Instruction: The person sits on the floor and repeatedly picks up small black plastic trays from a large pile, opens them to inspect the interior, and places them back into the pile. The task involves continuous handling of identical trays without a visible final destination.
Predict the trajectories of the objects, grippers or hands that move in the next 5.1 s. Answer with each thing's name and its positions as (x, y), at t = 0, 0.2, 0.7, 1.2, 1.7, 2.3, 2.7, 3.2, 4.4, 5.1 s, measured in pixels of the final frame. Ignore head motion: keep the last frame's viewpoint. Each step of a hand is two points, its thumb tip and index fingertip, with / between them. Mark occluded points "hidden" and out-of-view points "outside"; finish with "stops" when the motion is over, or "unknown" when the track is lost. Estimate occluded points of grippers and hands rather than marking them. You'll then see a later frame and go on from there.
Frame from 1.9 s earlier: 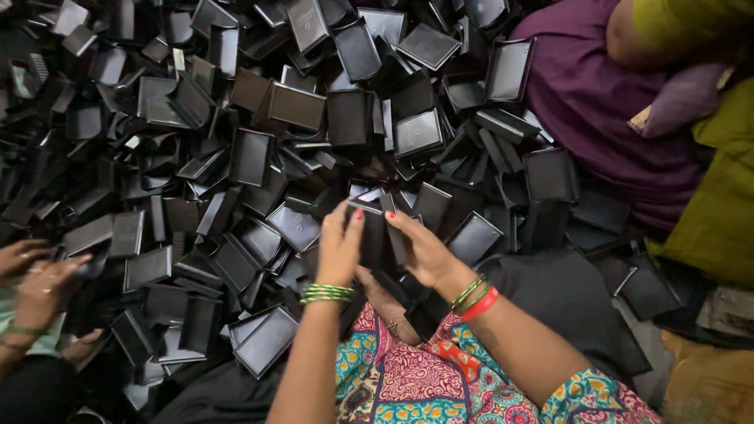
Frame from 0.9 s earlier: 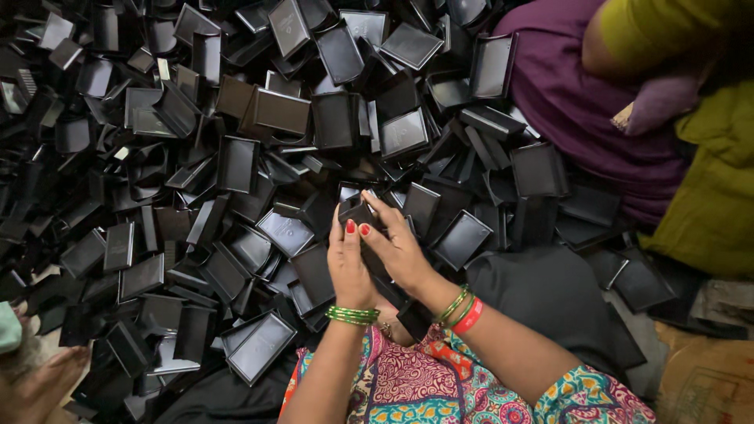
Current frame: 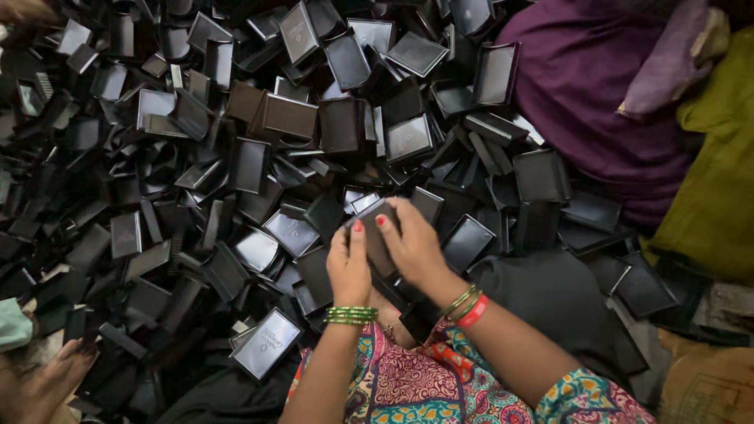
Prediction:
black plastic tray: hidden hidden hidden hidden (413, 204) (410, 199) (389, 236) (530, 162) (372, 252) (381, 248)
black plastic tray half: hidden hidden hidden hidden hidden (362, 234) (373, 256) (388, 142) hidden hidden
left hand: (356, 226)/(358, 226) (344, 225)/(350, 231) (340, 226)/(353, 233) (395, 264)/(385, 263) (393, 206)/(366, 196) (349, 224)/(354, 206) (401, 260)/(392, 241) (405, 181)/(400, 163) (339, 227)/(350, 222) (363, 226)/(371, 219)
right hand: (383, 218)/(387, 204) (375, 230)/(382, 221) (376, 229)/(385, 225) (663, 218)/(624, 182) (406, 221)/(425, 184) (431, 192)/(428, 178) (385, 242)/(390, 216) (542, 146)/(539, 132) (374, 242)/(358, 226) (376, 229)/(370, 203)

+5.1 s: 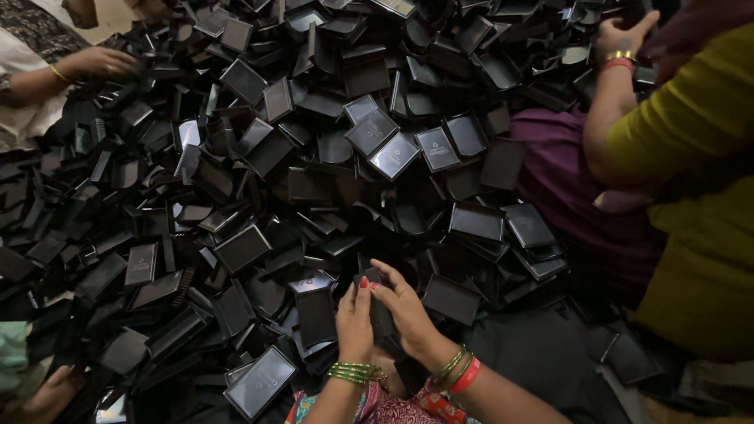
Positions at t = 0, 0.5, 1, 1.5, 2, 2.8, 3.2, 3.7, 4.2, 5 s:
black plastic tray: (378, 306) (375, 310) (373, 297) (371, 310) (374, 302) (402, 307) hidden hidden hidden hidden
black plastic tray: hidden hidden hidden hidden hidden hidden hidden (405, 258) (449, 258) (413, 266)
left hand: (362, 283)/(371, 277) (352, 286)/(366, 285) (353, 284)/(367, 282) (347, 287)/(361, 292) (357, 284)/(365, 283) (345, 295)/(359, 296) (365, 303)/(361, 300) (268, 304)/(233, 292) (209, 262)/(195, 261) (143, 270)/(134, 270)
right hand: (375, 288)/(371, 262) (367, 294)/(366, 264) (370, 293)/(367, 261) (364, 299)/(361, 265) (380, 279)/(374, 258) (408, 288)/(409, 272) (563, 259)/(533, 240) (408, 279)/(409, 257) (451, 273)/(454, 264) (424, 280)/(429, 261)

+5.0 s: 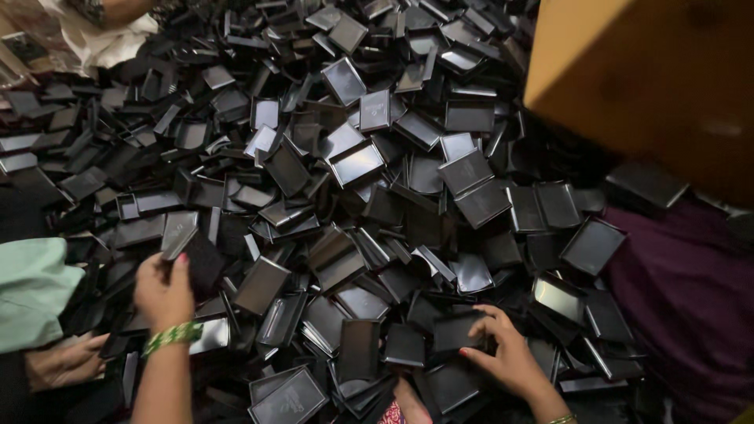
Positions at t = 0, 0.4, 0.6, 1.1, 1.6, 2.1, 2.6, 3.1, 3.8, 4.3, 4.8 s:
black plastic tray: (457, 333) (425, 366) (421, 377) (386, 366) (374, 367) (368, 368) (381, 374) hidden hidden hidden hidden
black ribbed plastic tray: (179, 238) (367, 372) (411, 380) (376, 364) (365, 365) (360, 365) (369, 369) hidden hidden hidden hidden
black plastic tray with curved edge: hidden hidden hidden hidden hidden hidden hidden hidden (424, 266) (429, 337) (430, 408)
left hand: (187, 258)/(177, 255) (345, 345)/(365, 333) (404, 349)/(403, 336) (377, 347)/(367, 323) (372, 353)/(359, 324) (363, 349)/(366, 337) (375, 362)/(369, 357) (371, 372)/(372, 374) (396, 388)/(386, 381) (381, 359)/(350, 320) (387, 367)/(381, 357)
right hand: (466, 353)/(475, 334) (448, 375)/(448, 334) (427, 365)/(430, 329) (388, 333)/(384, 316) (375, 335)/(370, 313) (381, 340)/(373, 318) (396, 335)/(397, 333) outside/(647, 390) (421, 273)/(441, 244) (429, 342)/(425, 320) (433, 397)/(426, 385)

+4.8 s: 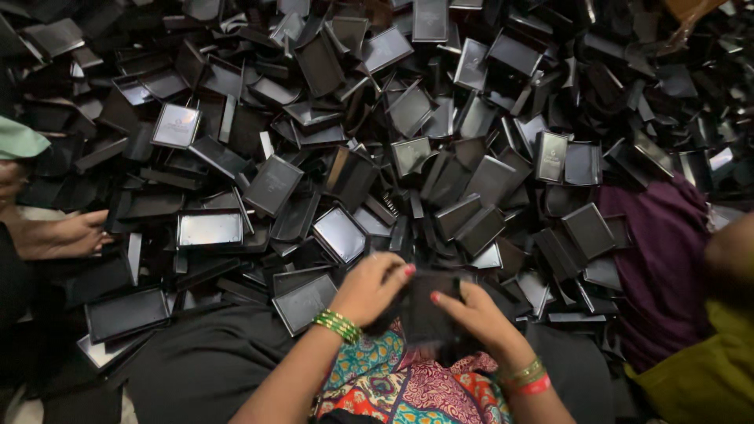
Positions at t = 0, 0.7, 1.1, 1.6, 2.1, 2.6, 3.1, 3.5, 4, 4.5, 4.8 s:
black plastic tray with curved edge: (432, 309) (400, 323) (468, 279) (416, 302) (443, 283) (380, 298) (383, 292) (384, 291) (376, 291) (402, 315) (399, 294)
black ribbed plastic tray: hidden hidden (391, 190) (331, 248) (360, 252) (367, 301) (377, 295) (376, 290) (370, 286) (397, 310) (391, 285)
left hand: (407, 270)/(399, 263) (392, 198)/(399, 194) (368, 202)/(377, 179) (334, 248)/(320, 242) (324, 239)/(334, 237) (356, 262)/(370, 274) (374, 277)/(363, 260) (376, 281)/(362, 257) (382, 293)/(363, 255) (393, 303)/(394, 301) (386, 294)/(383, 286)
right hand: (438, 299)/(430, 292) (408, 324)/(419, 320) (477, 271)/(476, 265) (416, 313)/(422, 287) (441, 277)/(441, 253) (387, 323)/(389, 273) (389, 300)/(398, 263) (381, 305)/(396, 261) (393, 302)/(390, 264) (413, 290)/(416, 289) (397, 307)/(418, 271)

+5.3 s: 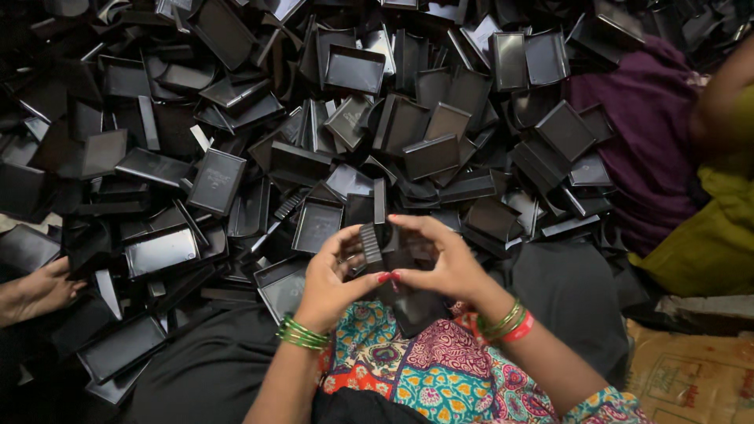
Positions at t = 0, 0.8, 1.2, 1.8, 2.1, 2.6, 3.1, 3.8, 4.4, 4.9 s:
black plastic tray with curved edge: (392, 250) (389, 251) (391, 255) (389, 248) (388, 252) (401, 262) (407, 258) (385, 247) (389, 252) (410, 241)
black ribbed plastic tray: (371, 245) (376, 246) (378, 251) (376, 242) (374, 247) (390, 255) (373, 255) (367, 244) (384, 249) (406, 238)
left hand: (381, 278)/(367, 229) (385, 283)/(368, 228) (386, 291)/(371, 232) (384, 278)/(371, 227) (384, 284)/(369, 227) (395, 295)/(380, 234) (388, 298)/(377, 235) (389, 270)/(376, 233) (391, 261)/(386, 243) (406, 266)/(396, 250)
right hand: (398, 280)/(391, 222) (396, 287)/(390, 220) (398, 294)/(391, 231) (391, 286)/(386, 221) (397, 293)/(389, 229) (414, 299)/(402, 239) (422, 292)/(409, 235) (387, 283)/(391, 224) (404, 208)/(398, 230) (425, 211)/(415, 210)

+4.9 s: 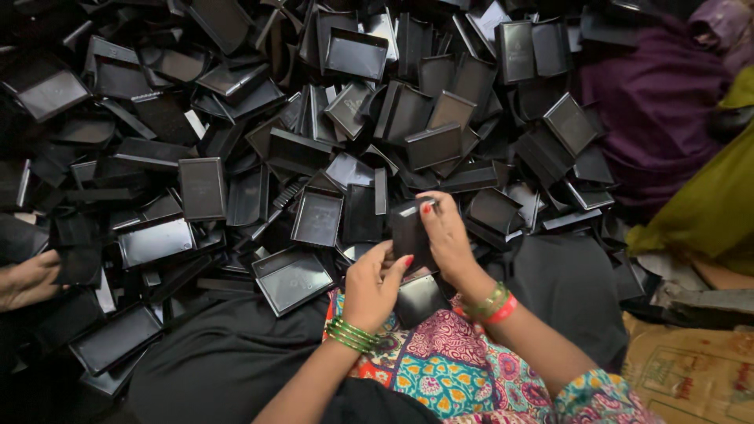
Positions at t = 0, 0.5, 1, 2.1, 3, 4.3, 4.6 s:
black plastic tray: (317, 218) (317, 218) (334, 232) (375, 251) (503, 230) hidden hidden
black plastic tray: (492, 213) (492, 213) (484, 213) (380, 251) (513, 234) hidden hidden
black plastic tray: hidden hidden hidden hidden hidden (445, 226) (411, 226)
black plastic tray: hidden hidden hidden hidden hidden (318, 228) (343, 227)
left hand: (409, 259)/(398, 242) (343, 243)/(291, 207) (347, 250)/(306, 210) (348, 237)/(365, 210) (389, 242)/(370, 228) (308, 215)/(282, 210) (357, 188)/(329, 172)
right hand: (428, 203)/(417, 202) outside (484, 207)/(497, 197) (368, 254)/(372, 203) (533, 212)/(515, 217) (463, 203)/(446, 207) (414, 238)/(424, 209)

